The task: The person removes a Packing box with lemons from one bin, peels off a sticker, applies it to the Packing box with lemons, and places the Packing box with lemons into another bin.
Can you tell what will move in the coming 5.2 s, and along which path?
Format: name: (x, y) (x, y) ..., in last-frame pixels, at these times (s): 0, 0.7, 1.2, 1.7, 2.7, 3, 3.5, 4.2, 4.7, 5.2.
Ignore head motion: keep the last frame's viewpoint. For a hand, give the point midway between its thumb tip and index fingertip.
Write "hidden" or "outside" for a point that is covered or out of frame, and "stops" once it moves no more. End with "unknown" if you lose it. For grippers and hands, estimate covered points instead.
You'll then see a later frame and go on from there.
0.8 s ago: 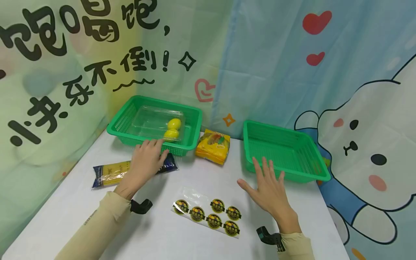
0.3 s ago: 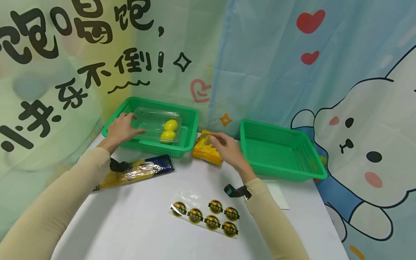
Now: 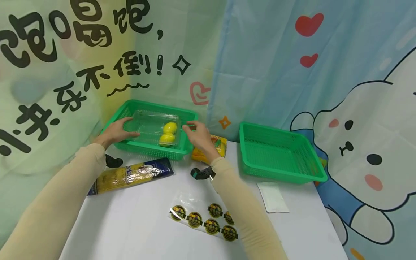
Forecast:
clear plastic box with lemons: (156, 128) (155, 128) (153, 125) (159, 118) (202, 129) (211, 143) (214, 158) (211, 176) (212, 181) (210, 182)
sheet of round stickers: (203, 216) (203, 216) (203, 216) (203, 216) (203, 216) (203, 216) (203, 216) (208, 223) (212, 225) (212, 225)
left hand: (144, 125) (143, 127) (142, 123) (138, 134) (143, 143) (143, 143) (183, 191) (186, 226) stops
right hand: (191, 124) (182, 127) (182, 125) (190, 117) (239, 133) (249, 148) (253, 163) (248, 180) (248, 186) (245, 187)

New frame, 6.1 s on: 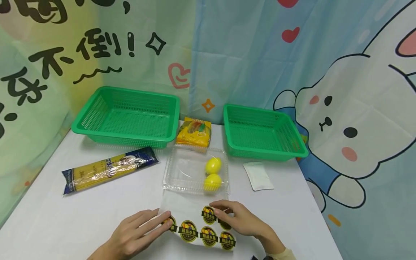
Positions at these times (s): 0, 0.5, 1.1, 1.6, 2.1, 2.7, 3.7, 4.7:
sheet of round stickers: (199, 222) (198, 228) (193, 229) (193, 230) (193, 228) (189, 227) (184, 227) (184, 227)
round black and gold sticker: (209, 214) (200, 219) (196, 219) (197, 221) (198, 219) (202, 209) (199, 166) (199, 166)
left hand: (174, 222) (194, 213) (195, 216) (195, 217) (196, 214) (195, 210) (200, 178) (197, 175)
right hand: (216, 207) (211, 208) (205, 210) (206, 213) (207, 210) (213, 203) (209, 159) (219, 155)

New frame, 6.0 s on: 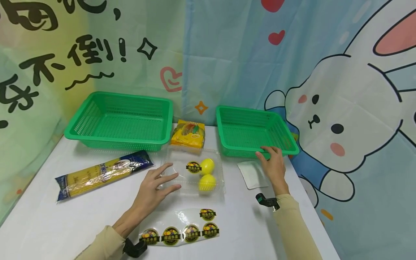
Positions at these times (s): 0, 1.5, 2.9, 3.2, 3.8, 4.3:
clear plastic box with lemons: (193, 173) (229, 133) (251, 123) (255, 122) (255, 125) (252, 128)
round black and gold sticker: (193, 167) (228, 127) (250, 117) (253, 117) (254, 119) (252, 123)
left hand: (185, 180) (218, 139) (244, 126) (249, 126) (252, 127) (251, 129)

